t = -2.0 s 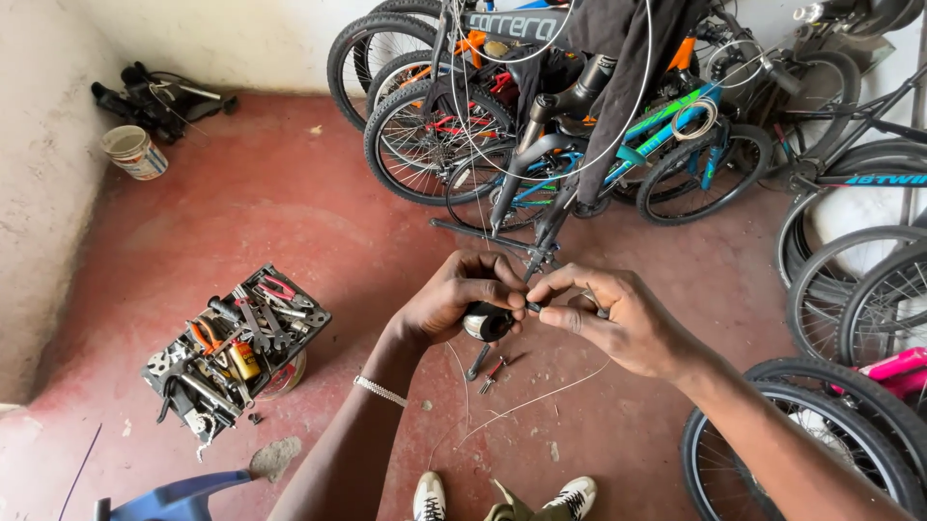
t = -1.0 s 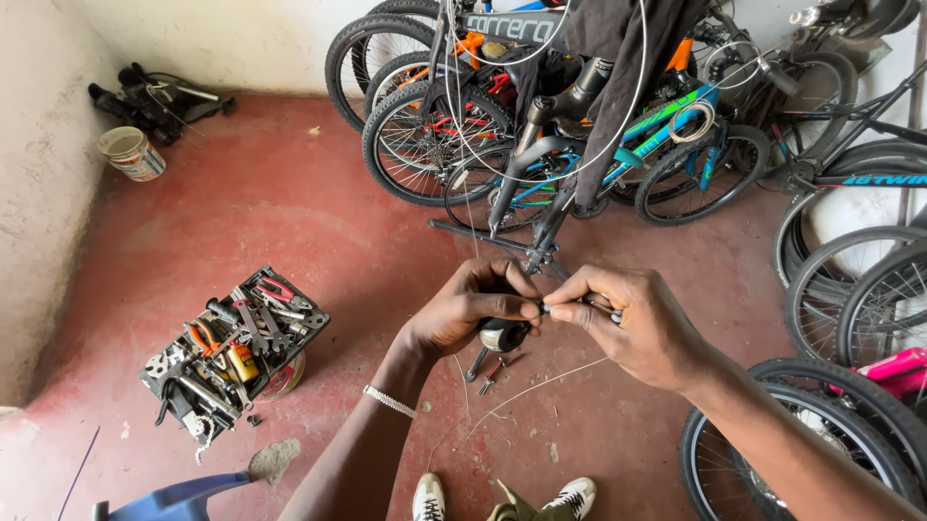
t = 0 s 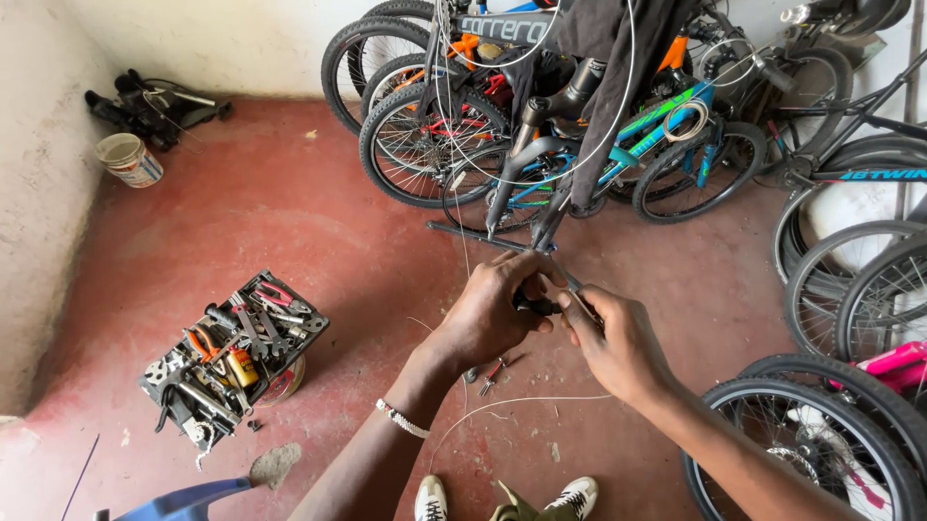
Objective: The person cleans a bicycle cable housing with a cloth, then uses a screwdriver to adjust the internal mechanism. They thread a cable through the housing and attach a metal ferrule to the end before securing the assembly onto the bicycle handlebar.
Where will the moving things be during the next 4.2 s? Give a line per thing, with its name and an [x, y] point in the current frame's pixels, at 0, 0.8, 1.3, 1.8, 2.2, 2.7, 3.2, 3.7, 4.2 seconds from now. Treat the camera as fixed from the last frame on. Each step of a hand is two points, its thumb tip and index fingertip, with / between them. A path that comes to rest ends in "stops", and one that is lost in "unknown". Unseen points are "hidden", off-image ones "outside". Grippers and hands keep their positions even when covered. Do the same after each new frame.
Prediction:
black twist shifter with cable: [532, 300] [505, 267] [509, 272] [505, 263] [509, 257] [502, 248] [509, 247] stops
small red-handled screwdriver: [597, 285] [559, 280] hidden hidden hidden hidden [571, 272] hidden hidden
left hand: [556, 333]/[559, 282] [509, 246]/[511, 235] [511, 248]/[513, 242] [494, 234]/[504, 233] [497, 232]/[510, 231] [490, 224]/[500, 218] [507, 222]/[521, 225] [499, 220]/[509, 222] [512, 220]/[520, 227]
right hand: [563, 296]/[569, 331] [538, 267]/[535, 319] [533, 272]/[535, 285] [525, 278]/[532, 270] [531, 268]/[536, 276] [568, 253]/[561, 245] [551, 243]/[544, 298] [552, 243]/[543, 282] [558, 241]/[550, 295]

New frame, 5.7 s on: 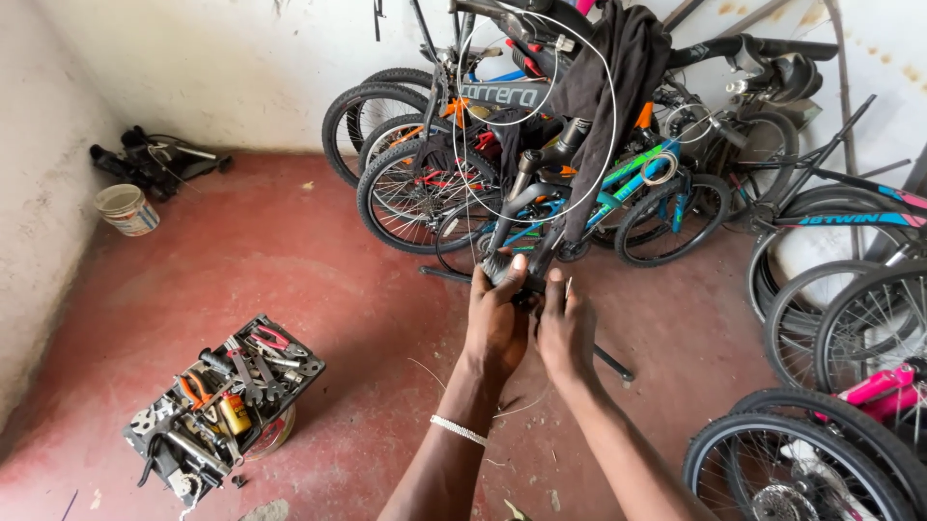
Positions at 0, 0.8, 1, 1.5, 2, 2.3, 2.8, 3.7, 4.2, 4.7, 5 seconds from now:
black twist shifter with cable: [511, 278] [571, 252] [579, 246] [684, 218] [754, 147] [756, 136] [753, 112] [790, 117] [756, 105] [755, 115] [748, 121]
black twist shifter with coiled cable: [789, 78] [789, 78] [789, 78] [789, 78] [789, 78] [789, 78] [789, 78] [854, 79] [858, 110] [844, 116] [822, 129]
small red-handled screwdriver: [566, 295] [607, 306] [621, 297] [702, 268] [780, 204] [801, 181] [829, 150] [897, 115] [909, 129] outside [914, 114]
left hand: [520, 257]/[510, 252] [582, 285]/[562, 228] [600, 279]/[582, 209] [669, 230]/[660, 199] [745, 147]/[731, 129] [754, 169]/[742, 114] [786, 152]/[759, 107] [851, 149]/[807, 136] [790, 145]/[777, 121] [778, 160]/[795, 104] [766, 167]/[782, 106]
right hand: [548, 284]/[546, 307] [619, 245]/[576, 274] [606, 240]/[591, 270] [732, 188]/[689, 211] [812, 114]/[769, 150] [796, 114]/[762, 133] [842, 72]/[797, 103] [877, 44]/[870, 59] [906, 85]/[852, 68] [899, 118]/[835, 58] [872, 130]/[815, 85]

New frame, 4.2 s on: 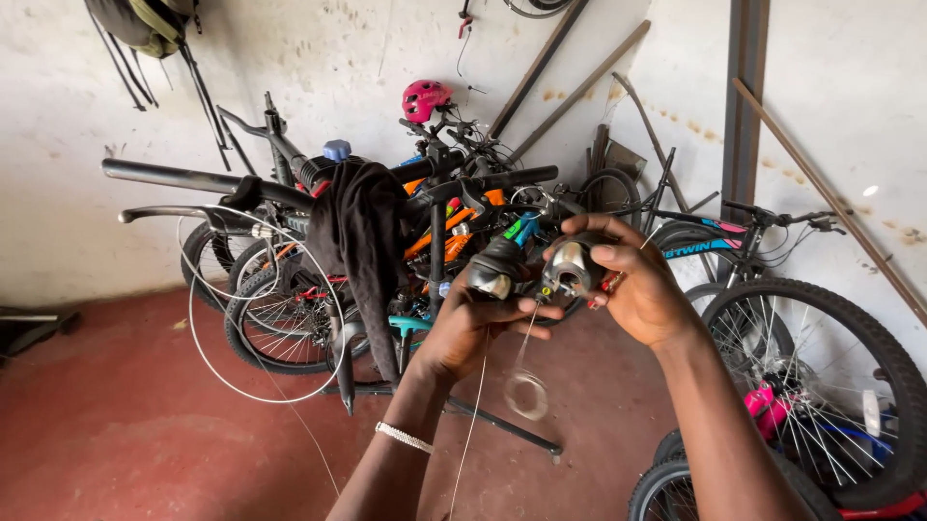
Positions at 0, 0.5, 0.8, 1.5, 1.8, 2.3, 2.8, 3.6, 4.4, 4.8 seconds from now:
black twist shifter with cable: [495, 271] [499, 277] [500, 279] [521, 294] [537, 290] [505, 296] [445, 292] [437, 252] [423, 257] [415, 257]
black twist shifter with coiled cable: [574, 265] [553, 285] [548, 289] [556, 328] [568, 312] [569, 274] [593, 227] [571, 169] [515, 200] [490, 210]
small red-handled screwdriver: [616, 278] [612, 268] [609, 269] [600, 315] [597, 332] [599, 323] [622, 271] [598, 211] hidden hidden
black bicycle handlebar with fork: [352, 203] [352, 203] [352, 203] [352, 203] [352, 203] [352, 203] [352, 203] [348, 201] [343, 224] [348, 215]
left hand: [530, 305]/[520, 279] [528, 316]/[529, 262] [524, 320]/[525, 260] [549, 351]/[528, 255] [561, 327]/[547, 238] [487, 307]/[504, 275] [436, 312]/[444, 253] [411, 169]/[442, 194] [422, 196]/[427, 214] [427, 190]/[425, 217]
right hand: [595, 248]/[565, 223] [588, 287]/[537, 230] [580, 291]/[538, 245] [527, 278]/[515, 264] [549, 250]/[555, 268] [556, 236]/[564, 265] [591, 194]/[602, 223] [566, 139]/[575, 166] [515, 180]/[547, 210] [484, 204]/[535, 221]

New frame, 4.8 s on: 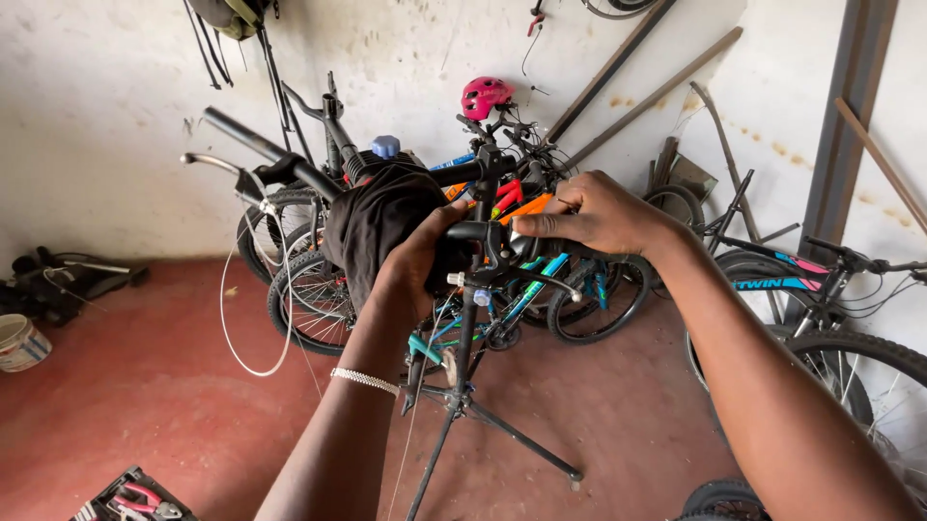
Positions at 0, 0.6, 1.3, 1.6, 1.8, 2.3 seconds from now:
black twist shifter with cable: [442, 269] [410, 265] [473, 293] [485, 298] [484, 311] [486, 307]
left hand: [463, 201]/[458, 229] [425, 263]/[434, 290] [490, 254]/[489, 254] [499, 259]/[486, 251] [502, 253]/[487, 268] [506, 248]/[497, 249]
right hand: [521, 223]/[576, 247] [536, 207]/[550, 222] [524, 259]/[536, 212] [540, 257]/[542, 213] stops

